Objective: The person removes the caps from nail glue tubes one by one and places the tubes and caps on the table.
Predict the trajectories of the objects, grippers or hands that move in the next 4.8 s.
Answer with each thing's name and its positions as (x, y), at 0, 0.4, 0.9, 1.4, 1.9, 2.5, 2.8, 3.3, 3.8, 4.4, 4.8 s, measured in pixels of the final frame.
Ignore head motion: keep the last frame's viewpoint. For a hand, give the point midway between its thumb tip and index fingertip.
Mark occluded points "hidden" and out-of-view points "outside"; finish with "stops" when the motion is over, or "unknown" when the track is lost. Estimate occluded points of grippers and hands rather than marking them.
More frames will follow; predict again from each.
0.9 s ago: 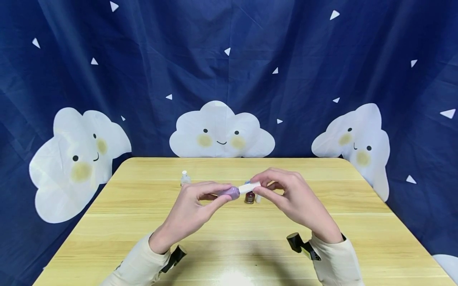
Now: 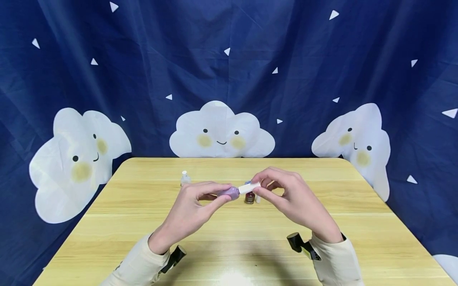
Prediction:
purple nail polish bottle: (231, 193) (232, 194) (232, 194) (232, 194) (233, 195) (232, 195) (230, 194) (219, 181) (206, 164) (206, 165) (207, 172)
white cap with purple brush: (249, 188) (249, 188) (250, 189) (251, 188) (252, 191) (253, 193) (255, 190) (256, 182) (250, 169) (224, 164) (218, 168)
left hand: (232, 195) (232, 195) (232, 196) (232, 196) (234, 197) (234, 199) (231, 197) (217, 181) (203, 165) (205, 165) (205, 171)
right hand: (252, 190) (251, 188) (251, 188) (249, 187) (253, 196) (251, 198) (255, 194) (254, 184) (245, 170) (220, 166) (215, 170)

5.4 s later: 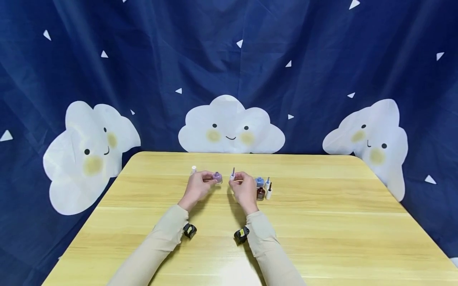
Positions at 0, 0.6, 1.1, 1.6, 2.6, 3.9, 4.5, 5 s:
clear nail glue bottle: (195, 176) (195, 176) (195, 176) (195, 176) (195, 176) (194, 176) (190, 169) (205, 155)
white cap with clear brush: (194, 168) (194, 168) (194, 168) (194, 168) (194, 168) (194, 169) (191, 161) (210, 148)
left hand: (215, 180) (218, 186) (218, 186) (218, 186) (190, 157) (192, 175) (188, 166) (204, 153)
right hand: (230, 179) (228, 184) (228, 185) (227, 186) (233, 170) (232, 165) (237, 162) (241, 157)

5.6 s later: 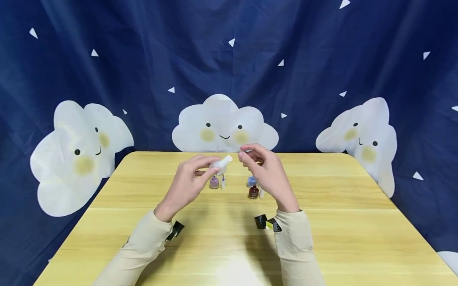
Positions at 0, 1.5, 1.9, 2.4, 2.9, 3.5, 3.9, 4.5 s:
right hand: (237, 152) (225, 165) (225, 166) (223, 168) (224, 166) (228, 167) stops

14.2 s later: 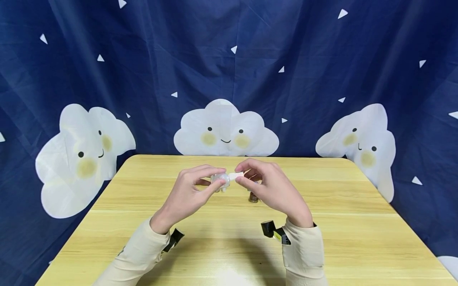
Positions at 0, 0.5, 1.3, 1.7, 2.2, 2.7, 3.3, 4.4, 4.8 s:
clear nail glue bottle: (220, 180) (220, 180) (221, 181) (218, 180) (214, 177) (212, 173) (211, 169) (214, 165) (214, 165)
white cap with clear brush: (235, 176) (236, 177) (238, 179) (239, 178) (238, 176) (238, 175) (237, 170) (236, 160) (230, 163)
left hand: (225, 179) (226, 179) (227, 181) (224, 179) (220, 176) (217, 173) (213, 169) (210, 165) (211, 165)
right hand: (234, 179) (235, 181) (234, 181) (234, 178) (234, 177) (234, 177) (235, 171) (232, 163) (228, 166)

